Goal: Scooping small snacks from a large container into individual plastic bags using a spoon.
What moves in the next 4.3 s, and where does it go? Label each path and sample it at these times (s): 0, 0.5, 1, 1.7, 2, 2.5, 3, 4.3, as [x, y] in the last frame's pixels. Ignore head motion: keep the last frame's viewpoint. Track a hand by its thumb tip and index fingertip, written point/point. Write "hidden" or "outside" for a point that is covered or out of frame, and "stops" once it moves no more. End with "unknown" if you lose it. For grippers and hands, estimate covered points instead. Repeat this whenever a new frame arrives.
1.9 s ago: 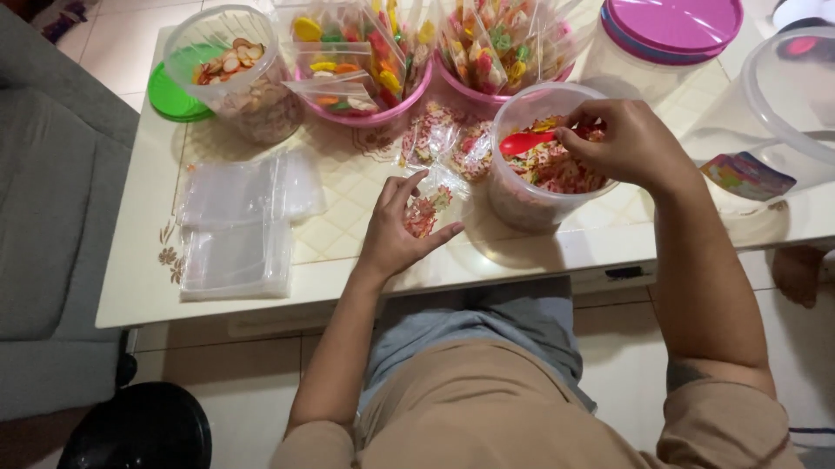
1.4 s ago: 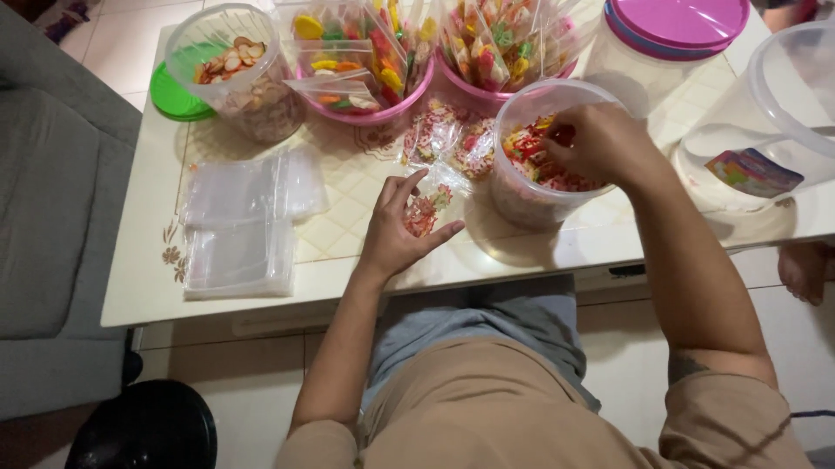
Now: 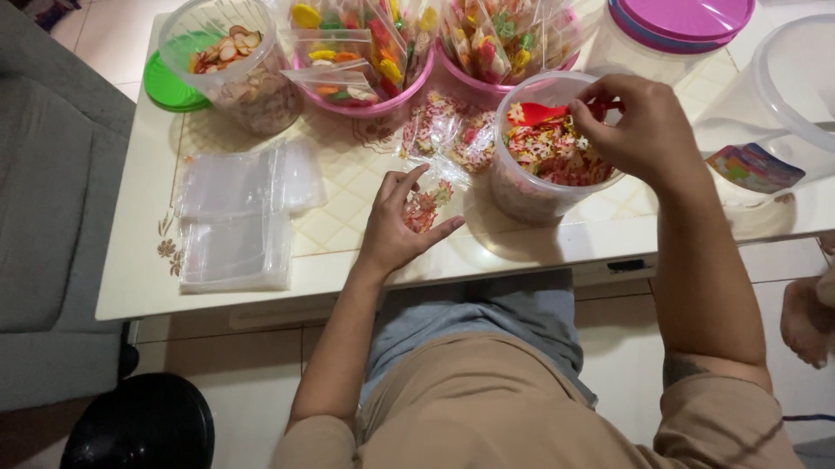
red plastic spoon: [569, 109] [504, 158] [563, 119] [551, 125] [552, 125] [569, 141] [569, 141] [566, 134]
right hand: [578, 111]/[585, 103] [515, 162]/[513, 150] [577, 114]/[576, 109] [564, 125]/[571, 113] [566, 124]/[570, 115] [580, 95]/[580, 83] [579, 145]/[579, 125] [574, 148]/[574, 132]

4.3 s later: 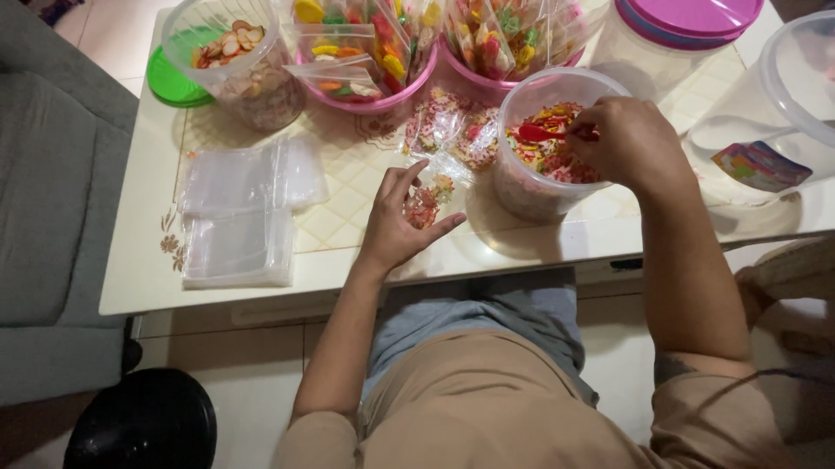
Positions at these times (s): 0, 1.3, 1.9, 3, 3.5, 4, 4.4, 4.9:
red plastic spoon: [569, 134] [579, 113] [574, 130] [571, 117] [581, 113] [578, 118] [510, 144] [578, 139]
small clear plastic bag of flower-shaped snacks: [429, 199] [426, 199] [423, 197] [423, 197] [424, 196] [425, 197] [436, 198] [386, 215]
left hand: [461, 222]/[431, 162] [458, 219]/[431, 161] [457, 219]/[423, 157] [456, 217]/[426, 159] [455, 215]/[427, 159] [454, 213]/[432, 160] [469, 221]/[441, 159] [342, 161]/[415, 154]
right hand: [577, 148]/[577, 132] [591, 121]/[594, 109] [563, 143]/[561, 132] [581, 125]/[581, 109] [591, 121]/[597, 108] [589, 126]/[601, 115] [523, 145]/[526, 135] [550, 109]/[552, 96]

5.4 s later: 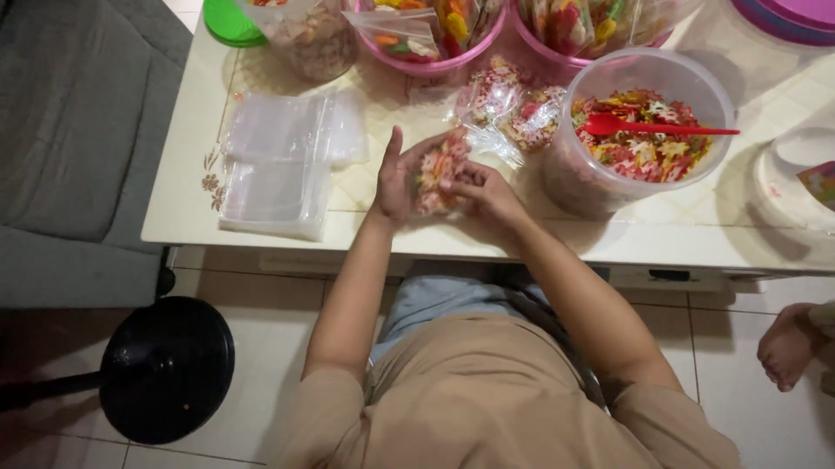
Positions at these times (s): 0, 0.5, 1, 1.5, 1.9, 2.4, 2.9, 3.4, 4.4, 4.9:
small clear plastic bag of flower-shaped snacks: [441, 172] [445, 180] [452, 184] [457, 181] [454, 178] [455, 174] [452, 167] [440, 162] [402, 157] [401, 160]
left hand: [391, 130]/[453, 135] [438, 178]/[437, 186] [440, 177]/[444, 184] [439, 178]/[441, 181] [442, 179]/[443, 183] [440, 175]/[442, 161] [427, 169]/[423, 164] [427, 164]/[423, 155] [416, 164]/[415, 147] [425, 170]/[423, 157]
right hand: [437, 182]/[449, 175] [432, 188]/[448, 187] [443, 182]/[452, 182] [445, 182]/[458, 187] [439, 178]/[452, 180] [448, 176]/[451, 169] [456, 172]/[460, 162] [467, 162]/[462, 159] [444, 186]/[446, 172] [440, 190]/[446, 178]

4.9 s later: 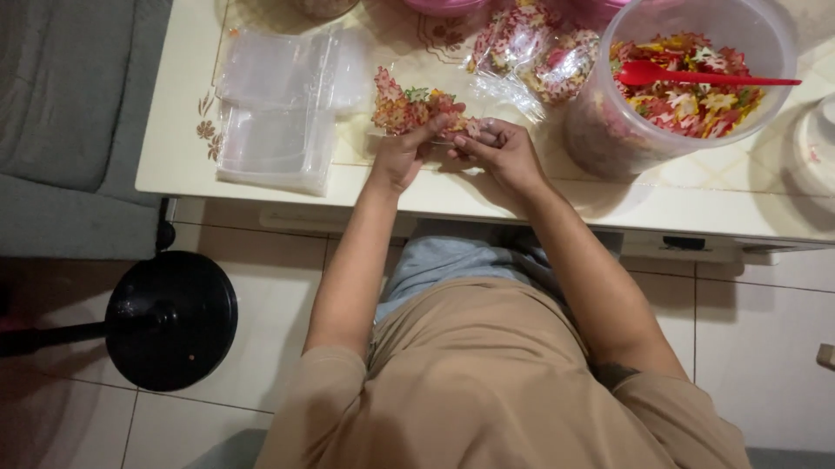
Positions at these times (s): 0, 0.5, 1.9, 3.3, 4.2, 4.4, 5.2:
small clear plastic bag of flower-shaped snacks: [417, 109] [420, 110] [431, 112] [419, 108] [435, 102] [434, 103] [436, 112]
left hand: [443, 121]/[441, 107] [440, 119]/[443, 108] [440, 124]/[424, 97] [445, 127]/[433, 104] [405, 99]/[418, 89] [401, 97]/[409, 95] [421, 101]/[416, 90]
right hand: [459, 143]/[465, 130] [461, 143]/[467, 129] [468, 135]/[470, 123] [468, 128]/[464, 124] [473, 129]/[473, 116] [471, 130]/[473, 125] [466, 137]/[471, 128]

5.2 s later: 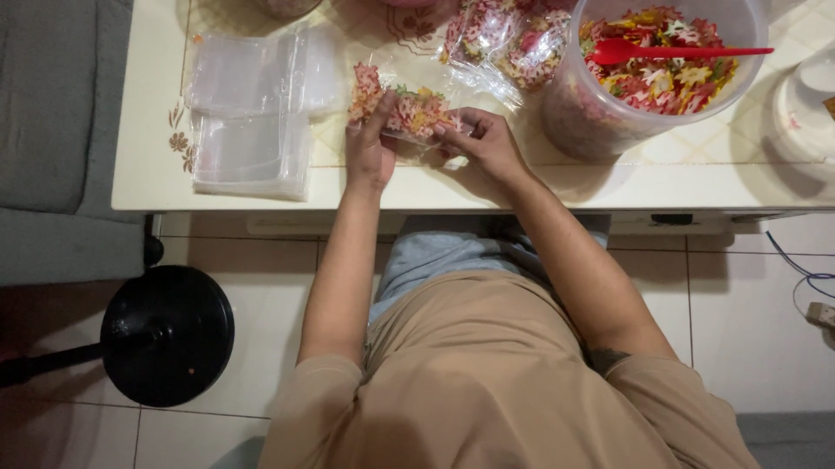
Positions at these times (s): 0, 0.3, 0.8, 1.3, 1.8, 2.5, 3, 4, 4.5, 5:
small clear plastic bag of flower-shaped snacks: [404, 108] [403, 103] [403, 106] [395, 92] [392, 97] [396, 100] [405, 110] [405, 82] [387, 88] [390, 91]
left hand: [389, 98]/[383, 87] [409, 104]/[397, 95] [402, 105]/[395, 100] [377, 102]/[387, 96] [386, 102]/[398, 95] [378, 96]/[390, 90] [377, 106]/[395, 84] [393, 105]/[391, 91] [390, 111]/[382, 97] [400, 115]/[390, 96]
right hand: [437, 132]/[442, 121] [439, 129]/[443, 120] [438, 133]/[443, 122] [452, 121]/[473, 91] [438, 127]/[437, 109] [435, 127]/[440, 103] [484, 116]/[454, 98] [446, 114]/[442, 105] [424, 139]/[432, 109] [424, 137]/[425, 117]

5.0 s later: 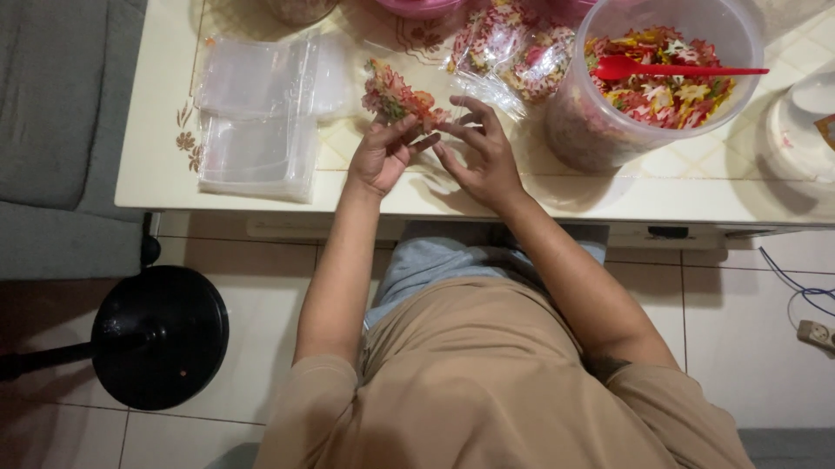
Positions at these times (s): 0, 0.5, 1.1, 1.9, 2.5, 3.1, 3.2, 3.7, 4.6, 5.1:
red plastic spoon: [676, 70] [676, 70] [676, 70] [651, 72] [657, 68] [660, 58] [656, 59] [648, 64] [668, 49] [674, 48]
small clear plastic bag of flower-shaped snacks: [402, 98] [399, 99] [398, 103] [402, 112] [398, 114] [407, 134] [406, 136] [425, 136] [453, 148] [443, 147]
left hand: [409, 122]/[400, 102] [411, 120]/[406, 101] [406, 120]/[403, 105] [397, 125]/[406, 116] [394, 126]/[402, 115] [414, 148]/[416, 130] [416, 152]/[426, 141] [432, 174]/[444, 175] [467, 186]/[470, 112] [467, 168]/[455, 111]
right hand: [434, 144]/[436, 125] [436, 143]/[436, 127] [458, 140]/[472, 109] [667, 90]/[677, 76] [659, 89]/[646, 67] [687, 66]/[682, 50] [688, 67]/[682, 50] [680, 71]/[679, 55] [704, 58]/[694, 42] [705, 59]/[700, 42]

